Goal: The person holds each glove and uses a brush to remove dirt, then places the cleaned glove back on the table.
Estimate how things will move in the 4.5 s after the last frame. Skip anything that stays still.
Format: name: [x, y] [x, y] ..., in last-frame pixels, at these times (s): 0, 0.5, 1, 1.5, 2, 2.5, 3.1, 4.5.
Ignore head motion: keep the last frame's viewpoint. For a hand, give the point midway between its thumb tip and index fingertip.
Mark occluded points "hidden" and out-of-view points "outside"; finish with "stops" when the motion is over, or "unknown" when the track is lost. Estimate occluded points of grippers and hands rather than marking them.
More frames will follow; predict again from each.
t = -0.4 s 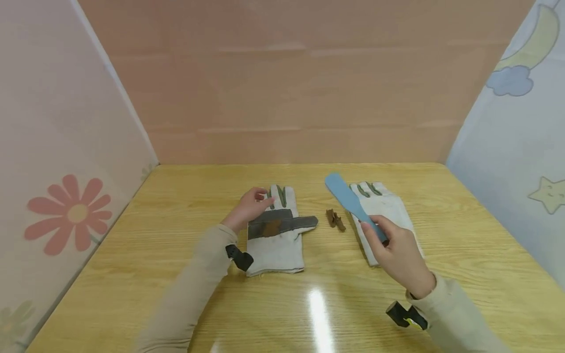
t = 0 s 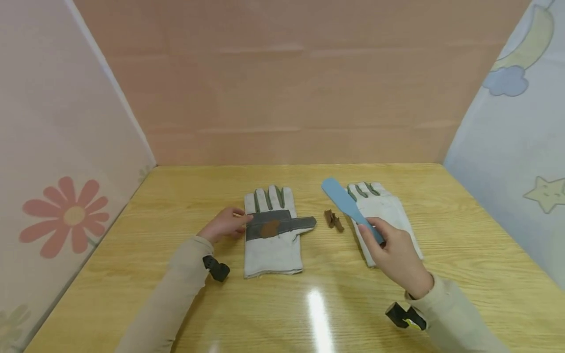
blue spatula: [351, 210] [348, 213] [344, 212] [342, 207] [338, 198] [331, 195] [321, 202] [320, 201]
white work glove with gray palm: [273, 231] [273, 231] [280, 231] [278, 211] [290, 192] [294, 186] [303, 191] [304, 191]
left hand: [250, 217] [260, 224] [262, 218] [264, 195] [274, 178] [278, 173] [288, 176] [291, 177]
right hand: [364, 229] [360, 233] [357, 232] [355, 227] [352, 217] [344, 213] [334, 220] [335, 219]

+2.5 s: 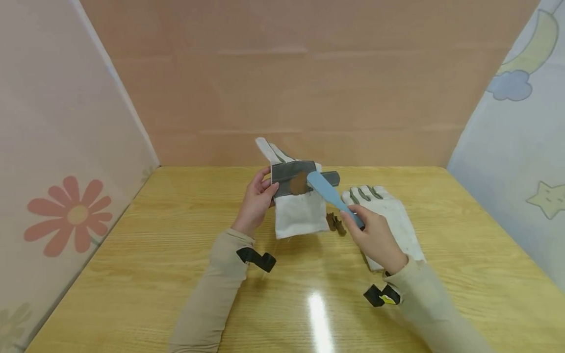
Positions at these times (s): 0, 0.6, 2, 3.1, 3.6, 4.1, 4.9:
blue spatula: [334, 198] [323, 205] [322, 204] [332, 201] [326, 204] [332, 202] [331, 202]
white work glove with gray palm: [297, 188] [306, 193] [307, 194] [302, 193] [307, 194] [302, 192] [301, 192]
left hand: [280, 175] [291, 178] stops
right hand: [346, 216] [336, 223] [338, 222] [344, 218] [339, 223] [344, 219] [344, 219]

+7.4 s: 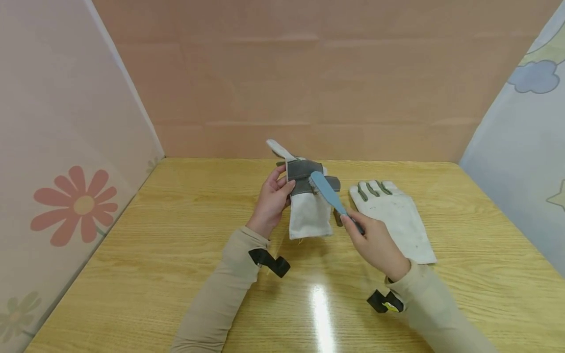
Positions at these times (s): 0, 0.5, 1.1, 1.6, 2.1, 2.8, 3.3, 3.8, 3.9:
right hand: [346, 223] [352, 219] stops

